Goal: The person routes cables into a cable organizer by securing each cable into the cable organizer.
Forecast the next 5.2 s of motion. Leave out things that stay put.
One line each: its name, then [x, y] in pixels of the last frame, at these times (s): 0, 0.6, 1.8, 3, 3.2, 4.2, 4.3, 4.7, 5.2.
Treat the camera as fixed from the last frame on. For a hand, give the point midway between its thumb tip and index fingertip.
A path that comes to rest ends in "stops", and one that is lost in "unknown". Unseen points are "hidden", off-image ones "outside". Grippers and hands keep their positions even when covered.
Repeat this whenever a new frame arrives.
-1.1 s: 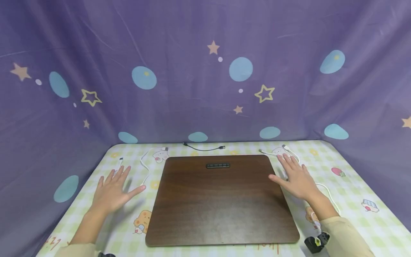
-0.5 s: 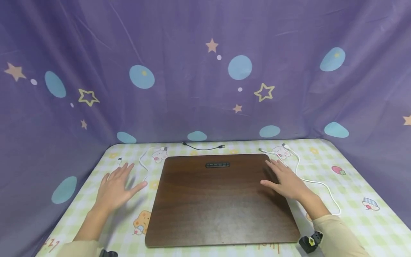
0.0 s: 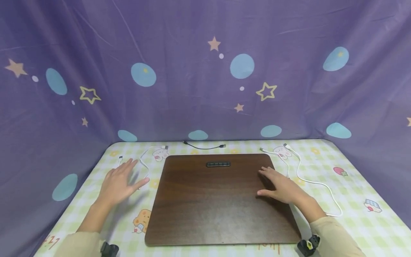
longer white USB cable: [147, 168] [147, 168] [147, 168] [147, 168] [147, 168] [164, 149] [164, 149] [161, 145] [143, 170]
left hand: [138, 169] [139, 161] [145, 150] [153, 146] [157, 147] [158, 150] [158, 150] [157, 146] [155, 143]

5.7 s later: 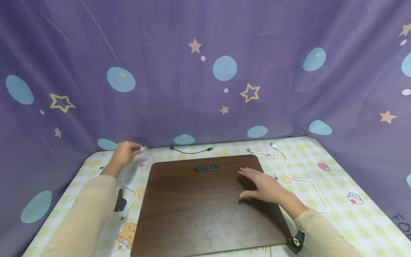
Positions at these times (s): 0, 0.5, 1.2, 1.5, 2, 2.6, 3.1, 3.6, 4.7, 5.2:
left hand: [137, 149] [134, 149] [133, 147] [134, 148] [132, 148] [131, 148] [131, 147] [131, 144] [131, 142] [134, 138]
right hand: [235, 184] [227, 183] [210, 184] [204, 185] [195, 187] [177, 190] [163, 192] [149, 192] [130, 196] [133, 194]

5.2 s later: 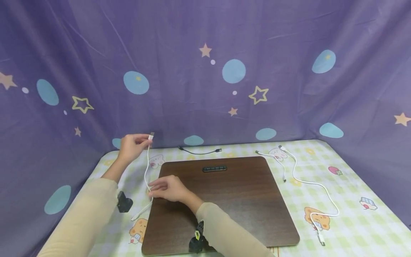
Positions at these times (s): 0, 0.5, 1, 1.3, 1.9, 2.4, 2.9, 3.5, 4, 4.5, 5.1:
longer white USB cable: [145, 178] [152, 173] [166, 171] [176, 172] [191, 176] [203, 180] [208, 188] [209, 196] [212, 197] [211, 199] [210, 200]
left hand: [146, 138] [149, 135] [159, 133] [166, 135] [182, 139] [195, 141] [201, 149] [199, 156] [200, 158] [201, 160] [202, 161]
right hand: [144, 191] [151, 187] [164, 187] [175, 187] [189, 191] [199, 194] [204, 202] [205, 207] [208, 210] stops

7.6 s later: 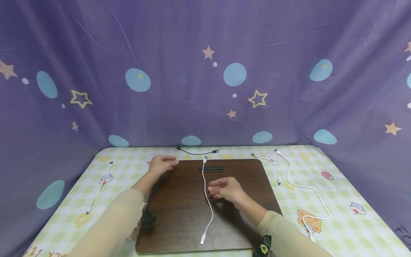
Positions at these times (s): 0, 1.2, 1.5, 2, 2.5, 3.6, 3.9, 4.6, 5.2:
short white USB cable: [100, 188] hidden hidden [108, 166] [113, 168] [114, 171] [108, 184] [112, 181] [121, 183]
left hand: [172, 160] [124, 167] [111, 168] [104, 172] [103, 174] [105, 175] [105, 174] [112, 167] [117, 167]
right hand: [204, 188] [181, 192] [179, 193] [175, 192] [170, 191] [166, 190] [164, 189] [157, 189] [151, 189]

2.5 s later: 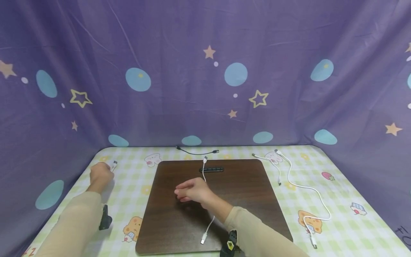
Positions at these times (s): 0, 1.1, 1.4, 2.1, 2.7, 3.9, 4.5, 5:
short white USB cable: [113, 168] [114, 171] [108, 184] [112, 181] [121, 183] [149, 180] [164, 178] [176, 176]
left hand: [103, 174] [105, 175] [105, 174] [111, 167] [117, 167] [143, 164] [158, 161] [169, 157]
right hand: [170, 191] [166, 190] [165, 189] [157, 189] [151, 189] [143, 192] [158, 189] [170, 188]

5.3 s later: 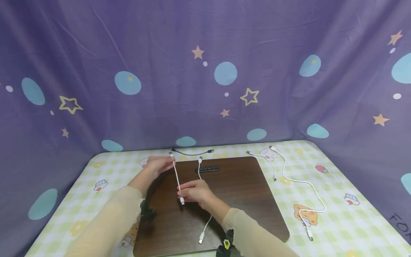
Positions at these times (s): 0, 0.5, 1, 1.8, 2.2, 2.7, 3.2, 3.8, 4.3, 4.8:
short white USB cable: [177, 178] [191, 179] [200, 179] [203, 181] [206, 183] [206, 184] stops
left hand: [170, 159] [182, 157] [191, 157] [195, 158] [197, 160] [199, 162] [199, 163] [195, 155] [197, 149] [200, 153]
right hand: [172, 191] [187, 191] [196, 193] [198, 194] [204, 196] [204, 197] [204, 199] [205, 192] [206, 187] [210, 184]

